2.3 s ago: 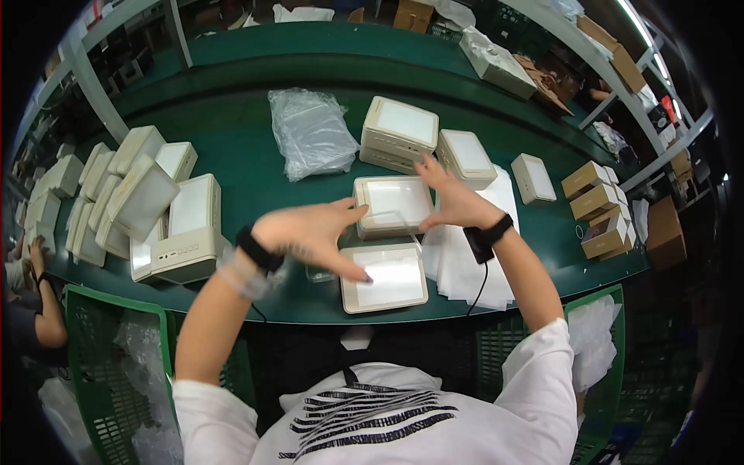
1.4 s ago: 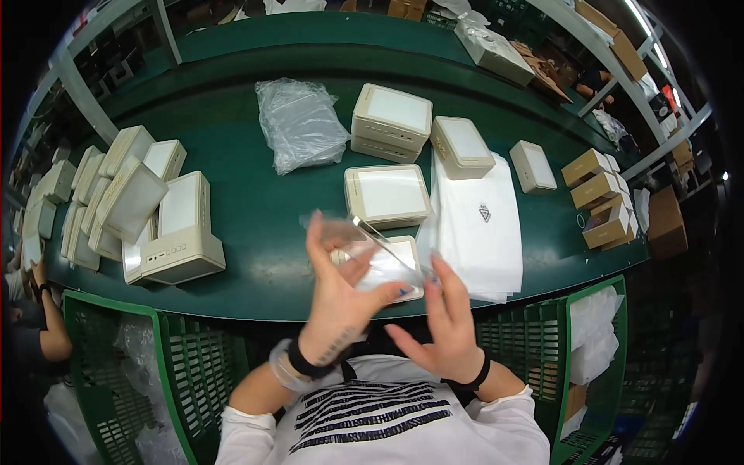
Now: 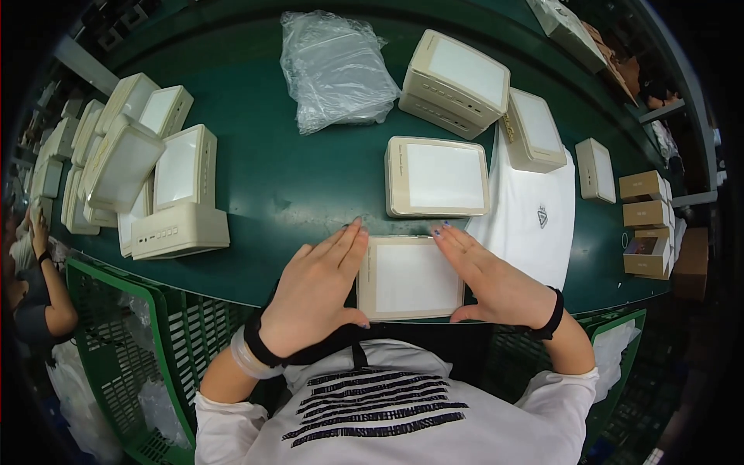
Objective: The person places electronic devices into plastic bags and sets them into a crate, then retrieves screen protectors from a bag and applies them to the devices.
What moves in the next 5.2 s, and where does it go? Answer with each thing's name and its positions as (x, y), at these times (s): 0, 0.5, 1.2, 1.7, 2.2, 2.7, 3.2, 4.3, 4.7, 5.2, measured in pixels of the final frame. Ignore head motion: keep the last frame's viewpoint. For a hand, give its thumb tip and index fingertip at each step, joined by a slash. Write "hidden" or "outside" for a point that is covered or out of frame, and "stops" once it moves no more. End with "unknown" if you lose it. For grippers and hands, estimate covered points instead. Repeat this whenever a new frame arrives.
cream device with white screen: (410, 279) (414, 272) (418, 280) (418, 280) (415, 278) outside (521, 32) (494, 23) stops
cream device with white screen: (436, 178) (436, 178) (444, 186) (492, 46) (494, 63) stops
cream device with white screen: (179, 231) (179, 231) (179, 231) (179, 231) (179, 231) (179, 231) (179, 231) (432, 229) (426, 246) (426, 246)
clear screen protector: (410, 277) (414, 271) (420, 281) (420, 281) (417, 280) outside (531, 17) (502, 10) stops
clear plastic bag: (337, 70) (337, 70) (337, 70) (337, 70) (337, 70) (337, 70) (337, 70) (337, 70) (337, 70) (317, 96)
left hand: (360, 324)/(365, 231) (369, 320)/(366, 226) (401, 147)/(404, 142) outside/(465, 2) (350, 276)/(350, 244) outside outside (268, 187)/(251, 165) (291, 93)/(275, 114) (267, 136)/(284, 136)
right hand: (457, 318)/(437, 237) (452, 318)/(431, 246) (501, 154)/(474, 150) (550, 44)/(526, 42) (480, 278)/(472, 250) (570, 13)/outside (568, 45)/(568, 34) (480, 232)/(457, 234) (492, 250)/(497, 226) (470, 255)/(469, 224)

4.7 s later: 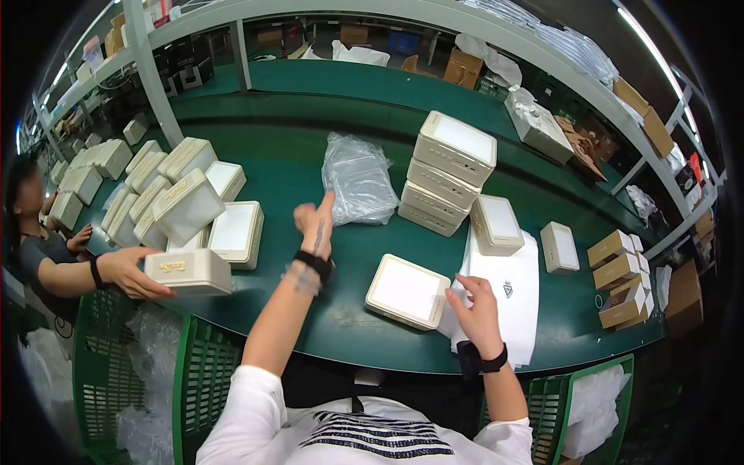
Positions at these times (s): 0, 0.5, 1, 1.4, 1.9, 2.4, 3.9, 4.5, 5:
cream device with white screen: (408, 292) (408, 292) (408, 292) (408, 292) (408, 292) (408, 292) (393, 282) (403, 281) (403, 281)
clear screen protector: hidden hidden (439, 236) (434, 267) (422, 288) (395, 312) (291, 239) (452, 263) (440, 276)
clear screen protector: hidden hidden (439, 236) (434, 267) (422, 288) (395, 312) (291, 239) (322, 253) (385, 343)
clear plastic bag: (358, 178) (343, 199) (427, 246) (403, 291) (202, 328) (160, 362) hidden hidden hidden
left hand: (330, 194)/(316, 206) (312, 219)/(321, 221) (380, 272)/(397, 262) (375, 308)/(390, 284) (149, 310)/(144, 295) (97, 328)/(84, 315) (301, 253)/(315, 233) (323, 268)/(355, 242) (354, 388)/(397, 304)
right hand: (452, 291)/(456, 279) (435, 291)/(434, 274) (482, 256)/(454, 202) (409, 356)/(402, 308) (472, 287)/(467, 264) (442, 300)/(435, 280) (401, 314)/(399, 249) (439, 281)/(466, 232) (452, 295)/(472, 254)

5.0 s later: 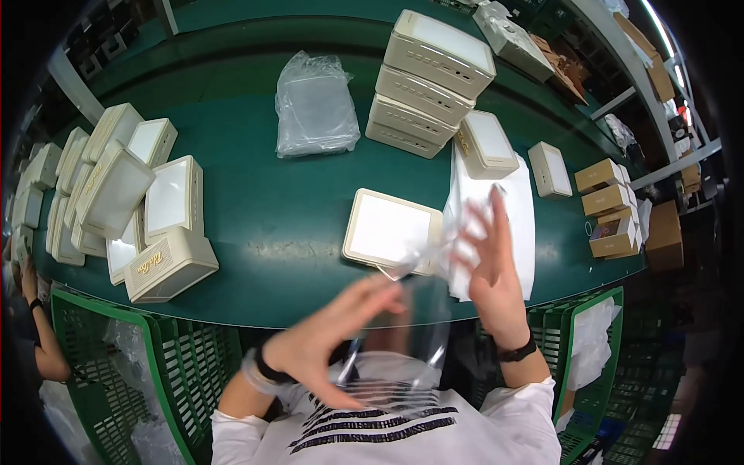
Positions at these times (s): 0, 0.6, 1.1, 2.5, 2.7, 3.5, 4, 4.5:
cream device with white screen: (393, 232) (393, 232) (399, 226) (384, 224) (389, 227) (448, 19) (455, 28) (455, 28)
cream device with white screen: (171, 265) (171, 265) (171, 265) (171, 265) (171, 265) (171, 265) (171, 265) (161, 283)
clear screen protector: (456, 232) (395, 228) (401, 222) (381, 213) (388, 217) hidden hidden hidden
clear screen protector: (393, 346) (367, 284) (368, 301) (345, 283) (346, 296) (287, 289) (302, 329) (365, 320)
left hand: (362, 413)/(400, 284) (339, 326)/(352, 240) (340, 352)/(350, 255) (323, 326)/(335, 238) (318, 348)/(327, 251) (290, 353)/(231, 239) (324, 385)/(218, 371) (129, 332)/(110, 273)
right hand: (483, 266)/(492, 196) (437, 227)/(440, 202) (430, 271)/(442, 200) (386, 257)/(359, 184) (393, 259)/(376, 183) (422, 105)/outside (269, 405)/(339, 272) (357, 382)/(359, 271)

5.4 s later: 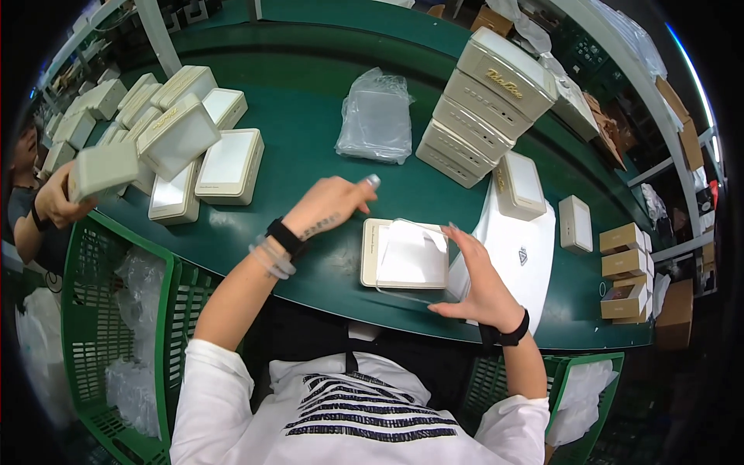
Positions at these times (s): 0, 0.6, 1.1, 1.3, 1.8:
cream device with white screen: (405, 255) (396, 245) (401, 232) (401, 238) (535, 16)
clear screen protector: (414, 260) (397, 244) (401, 232) (401, 238) (551, 16)
left hand: (375, 200)/(367, 205) (366, 284)/(365, 204) (365, 269)/(369, 194) (370, 276)/(368, 207) (292, 274)/(285, 239)
right hand: (436, 307)/(454, 225) (420, 285)/(414, 202) (429, 274)/(412, 203) (423, 276)/(402, 211) (561, 87)/(558, 15)

